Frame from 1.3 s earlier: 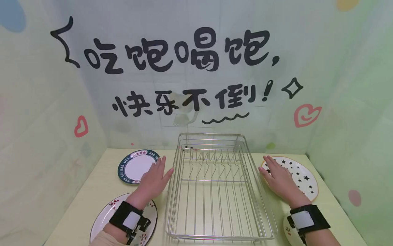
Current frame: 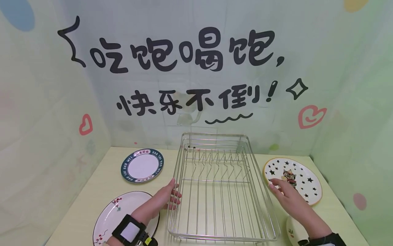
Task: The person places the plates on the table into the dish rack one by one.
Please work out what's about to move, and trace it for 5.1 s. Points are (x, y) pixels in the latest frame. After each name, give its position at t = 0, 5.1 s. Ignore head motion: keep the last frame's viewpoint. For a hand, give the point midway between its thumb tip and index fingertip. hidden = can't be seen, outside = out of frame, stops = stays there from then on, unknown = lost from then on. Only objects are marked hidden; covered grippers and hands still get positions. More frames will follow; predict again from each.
small cream plate with printed motifs: (299, 232) (300, 192)
right hand: (264, 180) (311, 184)

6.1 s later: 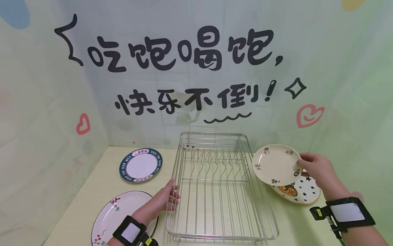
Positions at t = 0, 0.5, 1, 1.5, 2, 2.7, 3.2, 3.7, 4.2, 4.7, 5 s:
small cream plate with printed motifs: (278, 165) (273, 158) (263, 155) (257, 151) (249, 148) (245, 155) (242, 160) (239, 164) stops
right hand: (290, 157) (281, 147) (269, 143) (260, 138) (250, 133) (244, 138) (240, 142) (239, 143) (240, 144) (241, 146) (243, 147)

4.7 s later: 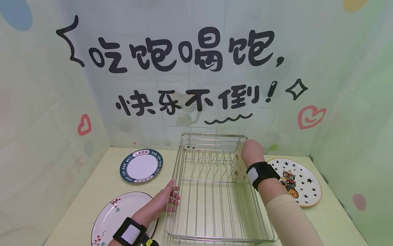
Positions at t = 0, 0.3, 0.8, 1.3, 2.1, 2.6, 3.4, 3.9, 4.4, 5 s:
left hand: (175, 182) (175, 182) (175, 181) (175, 182) (175, 182) (176, 182) (175, 181) (171, 181) (155, 186) (138, 188)
right hand: (242, 147) (243, 148) (245, 144) (257, 148) (254, 172) (251, 183) (251, 188) stops

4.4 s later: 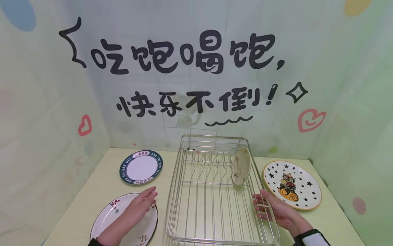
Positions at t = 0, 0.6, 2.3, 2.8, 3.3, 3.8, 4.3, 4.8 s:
white floral plate with dark rim: (124, 221) (124, 221) hidden (125, 222) (125, 222) (126, 216) (132, 201) (142, 192)
left hand: (155, 187) (138, 189) unknown

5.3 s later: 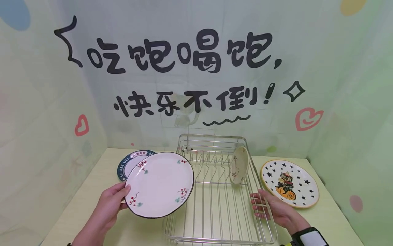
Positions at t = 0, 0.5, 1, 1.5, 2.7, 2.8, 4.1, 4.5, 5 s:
white floral plate with dark rim: (160, 185) (182, 184) (196, 187) (199, 189) (201, 190) (201, 190) (206, 189) (207, 190) (211, 189)
left hand: (131, 181) (153, 175) (166, 176) (171, 177) (172, 177) (173, 177) (177, 182) (178, 184) (181, 186)
right hand: (249, 189) (249, 190) (249, 189) (251, 188) (229, 181) (226, 181) (229, 184) (231, 182) (233, 180)

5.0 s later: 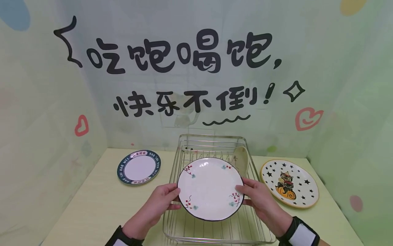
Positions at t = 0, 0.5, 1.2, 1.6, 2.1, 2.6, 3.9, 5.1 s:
white floral plate with dark rim: (211, 189) (215, 187) (229, 178) (231, 176) (237, 166) (240, 152) (242, 143) (231, 152)
left hand: (181, 186) (182, 182) (166, 184) (169, 188) (170, 190) stops
right hand: (233, 180) (238, 176) (252, 165) (252, 161) (255, 149) (252, 131) (251, 122) (234, 128)

